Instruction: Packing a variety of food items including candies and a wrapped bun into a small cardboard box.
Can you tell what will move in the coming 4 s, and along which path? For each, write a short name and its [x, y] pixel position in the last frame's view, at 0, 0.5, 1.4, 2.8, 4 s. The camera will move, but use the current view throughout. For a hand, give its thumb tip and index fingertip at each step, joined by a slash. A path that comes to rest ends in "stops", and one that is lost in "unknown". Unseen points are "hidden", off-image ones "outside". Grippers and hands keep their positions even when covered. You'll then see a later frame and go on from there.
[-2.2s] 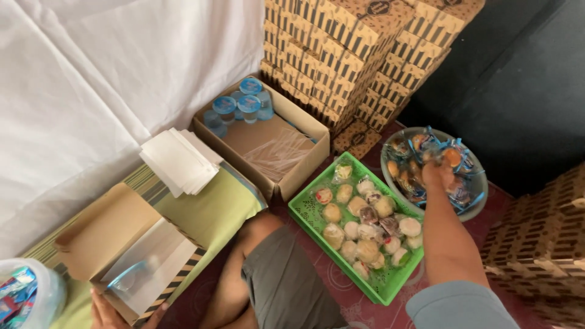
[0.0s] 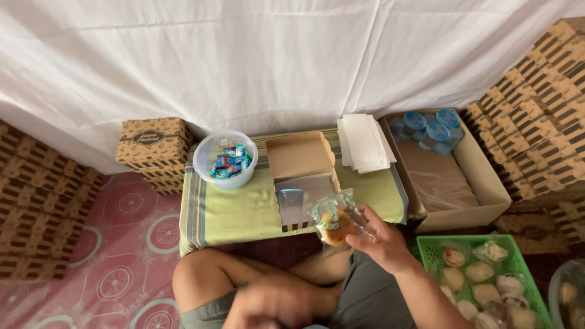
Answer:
golden bun in clear wrapper with green logo: [336, 222] [322, 246] [320, 251] [326, 247] hidden
right hand: [347, 240]/[345, 207] [342, 251]/[335, 228] [339, 238]/[347, 234] [356, 220]/[348, 230] [351, 249]/[353, 250]

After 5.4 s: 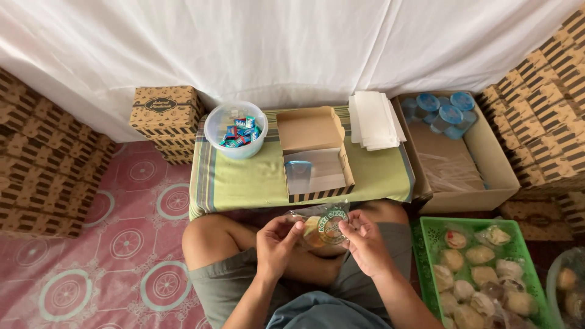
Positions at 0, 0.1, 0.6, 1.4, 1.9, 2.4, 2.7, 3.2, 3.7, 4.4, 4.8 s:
golden bun in clear wrapper with green logo: [323, 229] [323, 231] [320, 217] [318, 224] [317, 227] [313, 223] [315, 226] [327, 229] [331, 225] [336, 222] [338, 192]
left hand: [300, 225]/[300, 220] [299, 223]/[297, 220] [291, 229]/[290, 222] [293, 237]/[295, 214] [309, 233]/[305, 217] [302, 230]/[298, 216] [304, 232]/[301, 217] [311, 232]/[311, 217] [294, 208]/[296, 206] [320, 232]/[318, 230] [313, 202]/[305, 193]
right hand: [343, 227]/[347, 223] [342, 228]/[345, 227] [346, 217]/[348, 216] [339, 224]/[338, 216] [326, 236]/[324, 223] [334, 233]/[336, 229] [341, 235]/[338, 229] [350, 213]/[348, 209] [355, 205]/[352, 205] [363, 199]/[359, 200] [362, 174]/[366, 173]

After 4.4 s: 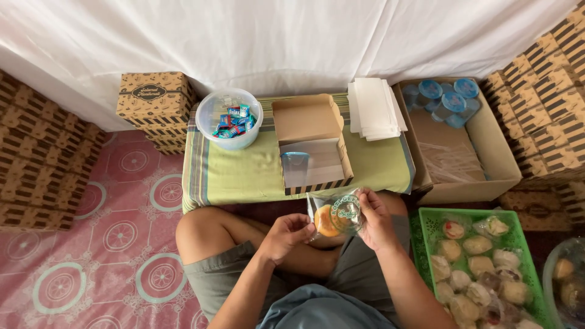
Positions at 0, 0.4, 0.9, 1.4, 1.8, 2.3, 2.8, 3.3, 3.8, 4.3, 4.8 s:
golden bun in clear wrapper with green logo: [334, 217] [336, 186] [329, 163] [328, 168] [326, 170] stops
left hand: [317, 226]/[316, 225] [311, 196]/[302, 186] [310, 173]/[307, 165] [327, 184]/[320, 155] [321, 181]/[315, 160] [315, 179]/[310, 164] [308, 176]/[309, 167] [309, 174]/[307, 168] [308, 176]/[308, 168] [311, 173]/[307, 171] [306, 169]/[303, 161]
right hand: [362, 193]/[358, 194] [362, 168]/[365, 166] [343, 143]/[350, 143] [336, 148]/[343, 145] [341, 160]/[336, 148] [352, 175]/[340, 164] [350, 173]/[334, 158] [347, 175]/[338, 165] [343, 183]/[337, 162] [346, 179]/[336, 161] [335, 176]/[333, 162]

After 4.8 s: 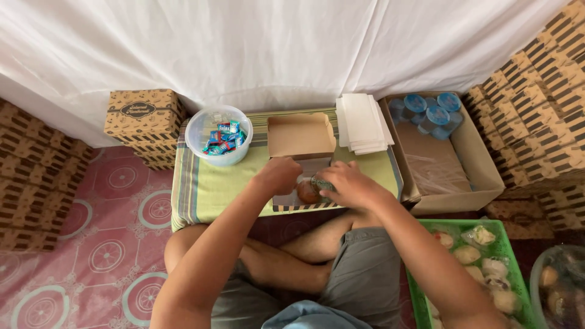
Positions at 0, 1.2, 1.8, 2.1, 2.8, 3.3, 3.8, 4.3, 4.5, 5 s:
chocolate cupcake in clear wrapper: hidden [497, 306] [479, 267] [375, 259] [324, 251] [302, 244] [313, 256] [317, 255] [317, 255] [325, 260]
left hand: [293, 185]/[290, 178] [256, 233]/[242, 200] [274, 235]/[260, 218] [335, 280]/[333, 243] [298, 252]/[309, 249] [289, 240]/[294, 244] [291, 243]/[293, 251] [316, 276]/[319, 258] [316, 278]/[319, 262] [300, 250]/[303, 241]
right hand: [322, 193]/[319, 179] [488, 292]/[499, 312] [496, 272]/[487, 262] [386, 248]/[365, 245] [340, 259]/[329, 251] [349, 252]/[335, 250] [329, 245]/[324, 244] [336, 241]/[333, 245] [334, 243]/[329, 240] [334, 239]/[331, 241]

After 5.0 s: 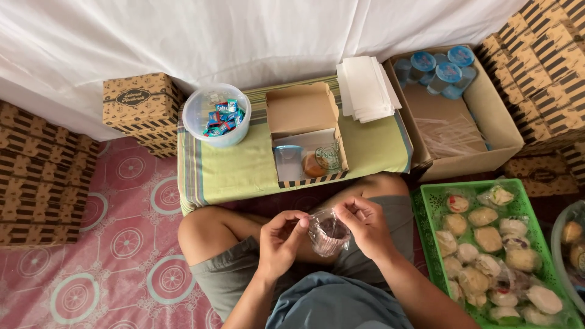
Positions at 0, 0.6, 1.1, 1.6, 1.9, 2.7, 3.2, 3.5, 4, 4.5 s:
chocolate cupcake in clear wrapper: [328, 233] [315, 208] [305, 210] [303, 219] [276, 214] [295, 209] [295, 212] [296, 214] [308, 230] [300, 237]
left hand: [305, 224]/[308, 216] [286, 204]/[290, 204] [273, 204]/[276, 204] [278, 212]/[281, 215] [278, 211]/[282, 214] [292, 231]/[293, 212] [292, 234]/[294, 216] [291, 245]/[293, 220] [293, 258]/[297, 230] [281, 227]/[284, 227]
right hand: [339, 211]/[336, 213] [321, 242]/[329, 218] [317, 240]/[331, 228] [327, 233]/[322, 223] [310, 237]/[317, 217] [309, 229]/[301, 209] [318, 229]/[313, 215] [319, 229]/[313, 216] [325, 223]/[317, 216] [319, 228]/[314, 228]

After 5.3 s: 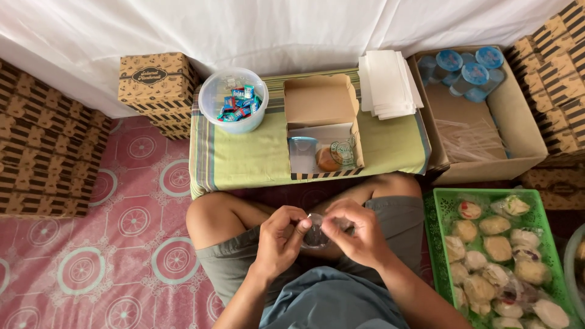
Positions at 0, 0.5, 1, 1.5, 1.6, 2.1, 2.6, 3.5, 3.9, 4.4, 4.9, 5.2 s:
chocolate cupcake in clear wrapper: [315, 232] [326, 219] [320, 227] [320, 225] [322, 224] [319, 236] [323, 220] [351, 209] [334, 217] [346, 211] [338, 213] [321, 195]
left hand: [309, 221]/[306, 222] [301, 230]/[301, 227] [292, 232]/[296, 228] [298, 224]/[296, 222] [298, 223]/[296, 223] [311, 230]/[310, 224] [294, 221]/[297, 218] [293, 220]/[293, 218] [318, 220]/[318, 218] [312, 217]/[311, 210] [317, 208]/[320, 211] [305, 201]/[308, 200]
right hand: [326, 230]/[326, 220] [345, 211]/[341, 209] [339, 221]/[337, 219] [345, 216]/[344, 220] [346, 215]/[345, 219] [324, 229]/[322, 224] [342, 215]/[340, 211] [372, 198]/[367, 193] [356, 206]/[351, 203] [368, 199]/[364, 194] [355, 195]/[354, 188] [321, 231]/[329, 221]

